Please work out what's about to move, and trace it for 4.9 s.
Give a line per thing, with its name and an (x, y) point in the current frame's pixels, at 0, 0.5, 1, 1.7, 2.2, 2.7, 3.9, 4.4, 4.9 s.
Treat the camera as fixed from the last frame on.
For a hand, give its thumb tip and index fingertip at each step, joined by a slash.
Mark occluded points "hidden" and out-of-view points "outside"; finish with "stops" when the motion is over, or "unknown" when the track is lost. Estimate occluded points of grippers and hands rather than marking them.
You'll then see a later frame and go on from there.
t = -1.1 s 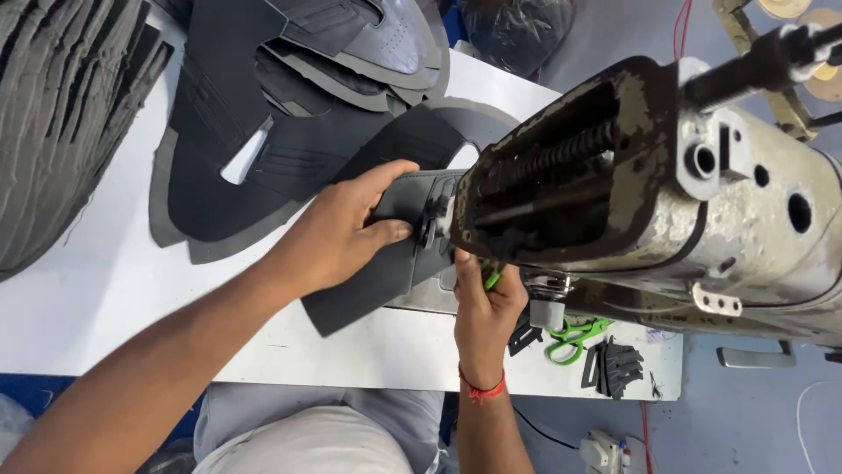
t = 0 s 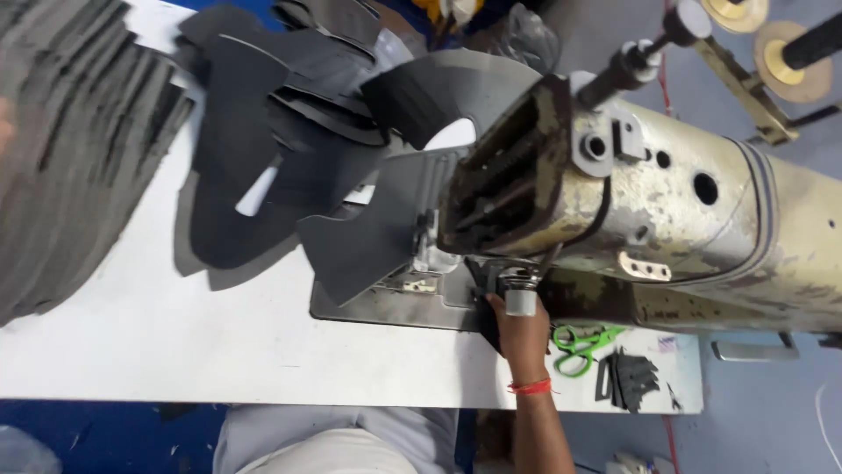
black shoe upper panel: hidden hidden hidden (411, 387) (385, 404) (381, 406) (387, 406) (388, 402) (380, 382)
small black slotted patch: hidden (530, 332) (540, 327) (583, 381) (419, 371) (405, 374) (406, 376) (405, 371) (396, 359)
green-handled thread snips: hidden (565, 328) (572, 351) (622, 423) (470, 410) (471, 407) (459, 407) (461, 403) (458, 384)
right hand: (490, 296)/(510, 301) (534, 319)/(534, 313) (537, 334)/(535, 338) (581, 398)/(595, 391) (432, 405)/(443, 380) (442, 397)/(443, 383) (421, 402)/(422, 375) (423, 395)/(423, 369) (420, 376)/(421, 350)

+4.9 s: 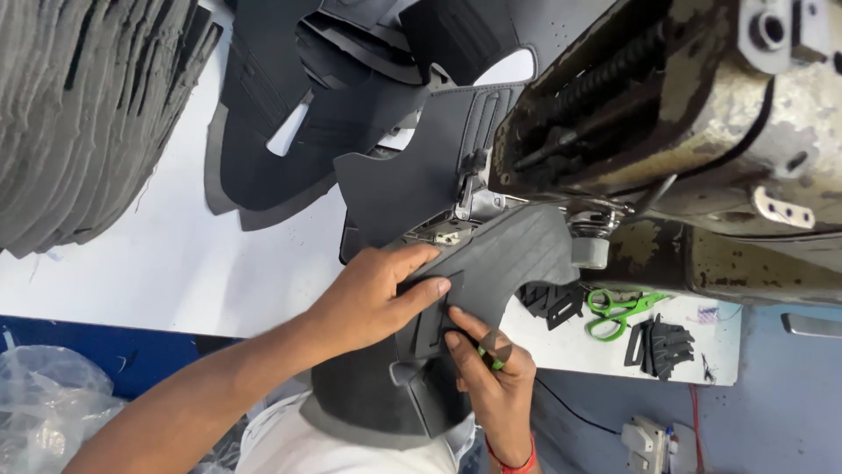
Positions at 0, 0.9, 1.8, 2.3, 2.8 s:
black shoe upper panel: (434, 134) (434, 134) (434, 134) (434, 134) (322, 19)
black shoe upper panel: (414, 342) (417, 271) (426, 243) (435, 207) (452, 185)
small black slotted patch: (432, 320) (437, 251) (444, 224) (456, 169) (438, 158)
green-handled thread snips: (493, 350) (499, 281) (510, 251) (515, 227) (542, 385)
left hand: (445, 288)/(437, 263) (450, 212)/(435, 206) (462, 211)/(449, 137) (452, 185)/(457, 115) (451, 189)/(425, 134)
right hand: (454, 339)/(455, 313) (455, 274)/(458, 250) (466, 240)/(491, 229) (480, 205)/(497, 201) (507, 367)/(517, 360)

